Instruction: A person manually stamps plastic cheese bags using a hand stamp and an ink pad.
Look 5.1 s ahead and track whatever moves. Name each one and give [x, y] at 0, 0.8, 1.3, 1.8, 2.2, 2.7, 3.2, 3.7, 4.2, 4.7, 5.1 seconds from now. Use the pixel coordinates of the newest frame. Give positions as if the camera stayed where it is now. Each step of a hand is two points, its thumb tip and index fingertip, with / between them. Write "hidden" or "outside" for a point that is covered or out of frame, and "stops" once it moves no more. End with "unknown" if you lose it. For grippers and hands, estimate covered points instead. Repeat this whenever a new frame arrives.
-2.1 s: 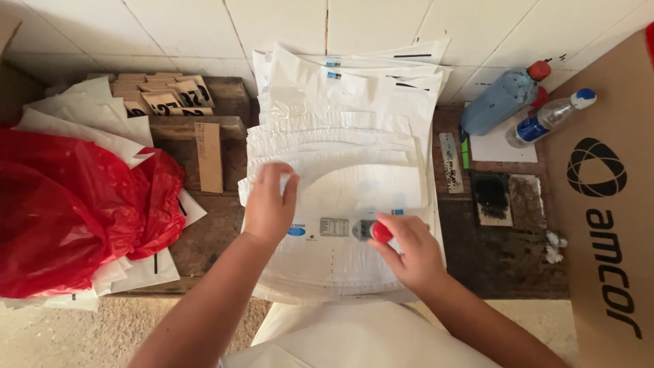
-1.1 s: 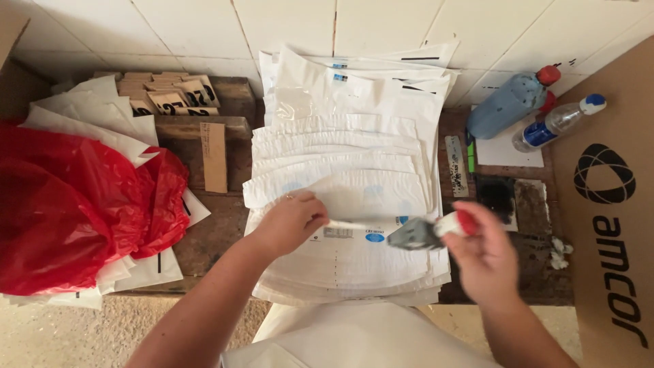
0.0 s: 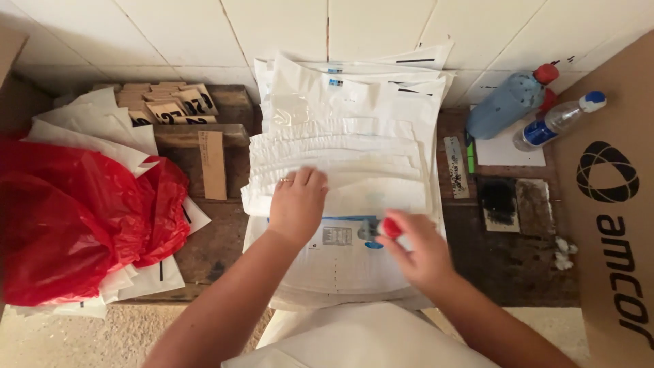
hand stamp with red-topped handle: [381, 228] [535, 182] [521, 179] [417, 221] [379, 217] [393, 243] [393, 209] [405, 241] [385, 220] [426, 251] [370, 235]
left hand: [325, 190]/[318, 181] [330, 219]/[321, 227] [339, 229]/[342, 187] [314, 265]/[322, 246] [316, 261]/[319, 248] [315, 222]/[314, 221] [325, 269]/[340, 251] [329, 214]/[317, 226] [325, 273]/[343, 252] [325, 241]/[326, 239] [350, 214]/[353, 203]
right hand: [379, 238]/[386, 214] [549, 186]/[564, 163] [530, 182]/[538, 161] [420, 231]/[430, 201] [379, 225]/[386, 198] [396, 253]/[407, 225] [399, 213]/[411, 185] [413, 252]/[423, 218] [390, 229]/[398, 200] [436, 260]/[450, 223] [369, 240]/[375, 216]

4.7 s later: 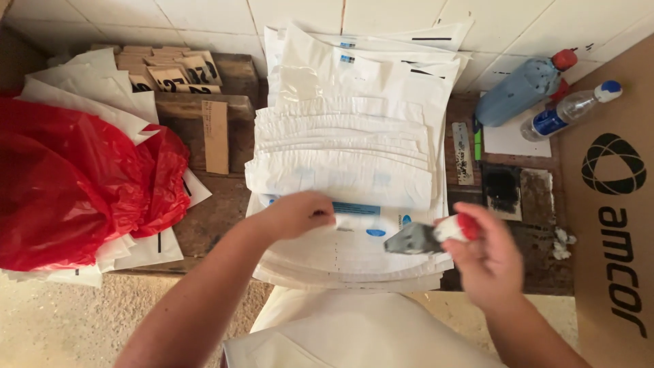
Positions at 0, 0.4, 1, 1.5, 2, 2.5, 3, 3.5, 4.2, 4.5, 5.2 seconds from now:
hand stamp with red-topped handle: [433, 234] [376, 217] [417, 217] [382, 202] [537, 163] [524, 167] [527, 160] [374, 226] [458, 217] [491, 223] [397, 223]
left hand: [330, 222]/[331, 220] [358, 194]/[361, 183] [329, 210]/[329, 210] [343, 230]/[354, 217] [327, 231]/[322, 234] [323, 193]/[320, 204] [336, 203]/[335, 153] [307, 256]/[316, 235] [316, 252]/[323, 234] [323, 228]/[318, 230] [322, 172]/[313, 173]
right hand: [443, 244]/[459, 206] [374, 222]/[382, 199] [428, 223]/[447, 194] [379, 204]/[388, 177] [548, 167]/[565, 142] [531, 171]/[545, 148] [542, 162]/[565, 140] [371, 234]/[379, 211] [481, 219]/[493, 194] [519, 230]/[531, 203] [397, 232]/[412, 205]

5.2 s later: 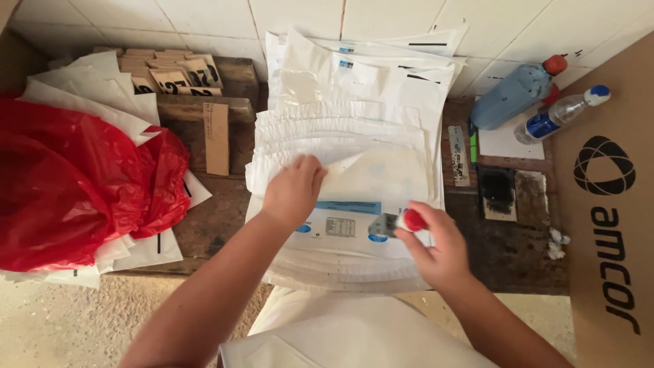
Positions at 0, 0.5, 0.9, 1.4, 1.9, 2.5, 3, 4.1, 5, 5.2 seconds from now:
hand stamp with red-topped handle: [396, 223] [409, 194] [439, 217] [384, 211] [453, 209] [378, 227] [508, 162] [544, 176] [418, 191] [444, 198]
left hand: [323, 173]/[313, 174] [326, 241]/[331, 220] [333, 214]/[330, 214] [346, 246]/[357, 230] [329, 243]/[329, 241] [354, 192]/[351, 178] [323, 274]/[337, 255] [321, 242]/[317, 246] [324, 256]/[333, 235] [311, 244]/[323, 235]
right hand: [397, 231]/[411, 205] [417, 196]/[432, 170] [454, 223]/[469, 193] [382, 217]/[389, 194] [474, 210]/[486, 186] [374, 236]/[383, 216] [521, 166]/[541, 142] [569, 175]/[585, 153] [430, 192]/[445, 165] [465, 196]/[478, 169]

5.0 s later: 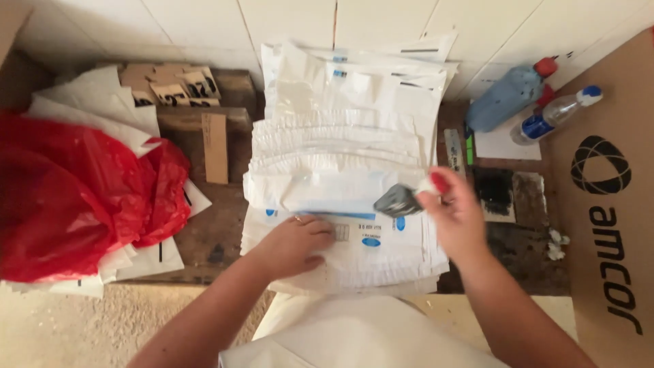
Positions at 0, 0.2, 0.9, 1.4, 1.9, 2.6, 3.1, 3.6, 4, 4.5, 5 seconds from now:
hand stamp with red-topped handle: [412, 195] [438, 201] [373, 223] [447, 211] [372, 218] [533, 174] [515, 175] [521, 169] [377, 227] [435, 202] [369, 236]
left hand: [322, 261]/[331, 240] [309, 249]/[320, 240] [335, 260]/[346, 239] [329, 229]/[326, 230] [352, 203]/[349, 197] [329, 236]/[326, 240] [329, 213]/[325, 197] [321, 256]/[337, 214] [301, 257]/[319, 226] [316, 241]/[312, 233] [317, 206]/[315, 192]
right hand: [424, 196]/[438, 169] [458, 199]/[470, 172] [370, 230]/[378, 208] [459, 210]/[476, 181] [367, 225]/[375, 203] [542, 176]/[557, 152] [521, 177]/[532, 154] [525, 170]/[541, 148] [375, 237]/[381, 211] [444, 202]/[465, 174] [365, 244]/[370, 221]

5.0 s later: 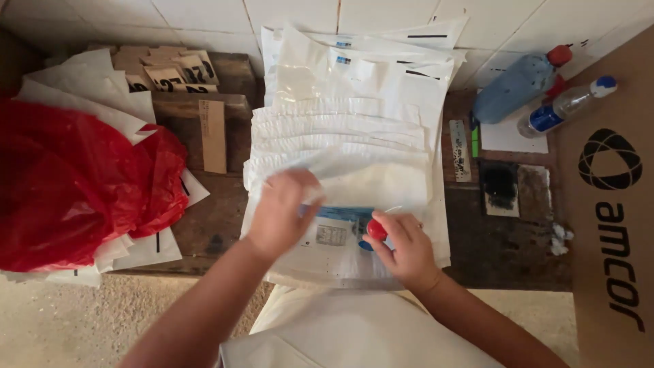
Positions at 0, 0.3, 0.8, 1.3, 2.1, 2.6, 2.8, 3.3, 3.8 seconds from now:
hand stamp with red-topped handle: [371, 228] [403, 203] [425, 235] [379, 218] [522, 168] [528, 161] [480, 188] [382, 211] [441, 201]
left hand: [318, 197]/[316, 183] [312, 255]/[327, 241] [323, 200]/[323, 204] [312, 267]/[325, 246] [320, 202]/[319, 212] [341, 217]/[348, 162] [312, 198]/[337, 168] [255, 133]/[266, 114] [324, 242]/[326, 237]
right hand: [367, 237]/[372, 214] [411, 206]/[425, 177] [440, 240]/[449, 211] [376, 221]/[384, 196] [531, 173]/[543, 147] [536, 162]/[552, 139] [492, 188]/[513, 158] [379, 216]/[386, 191] [457, 199]/[469, 176]

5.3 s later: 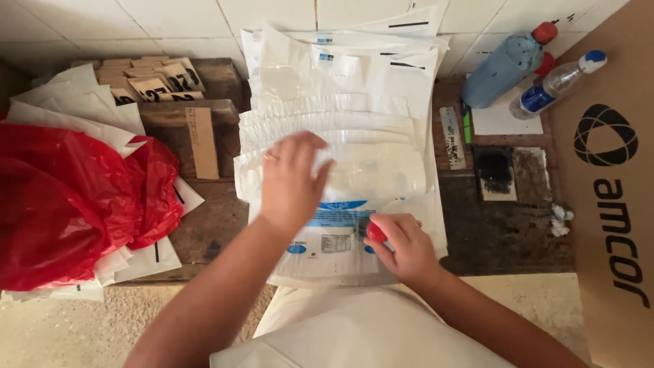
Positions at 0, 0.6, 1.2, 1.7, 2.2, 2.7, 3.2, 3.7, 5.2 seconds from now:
hand stamp with red-topped handle: [370, 230] [505, 143] [515, 146] [455, 193] [387, 208] [450, 233] [393, 189] [427, 185] [527, 143]
left hand: [331, 161]/[323, 145] [315, 264]/[313, 262] [312, 190]/[308, 196] [339, 214]/[348, 162] [314, 262]/[320, 248] [314, 213]/[311, 211] [357, 216]/[348, 216] [336, 209]/[340, 189] [322, 217]/[325, 205]
right hand: [370, 239]/[372, 215] [519, 149]/[538, 118] [522, 146]/[533, 122] [468, 191]/[481, 163] [389, 214]/[396, 186] [465, 230]/[482, 200] [398, 192]/[412, 164] [442, 190]/[457, 161] [534, 143]/[556, 117]

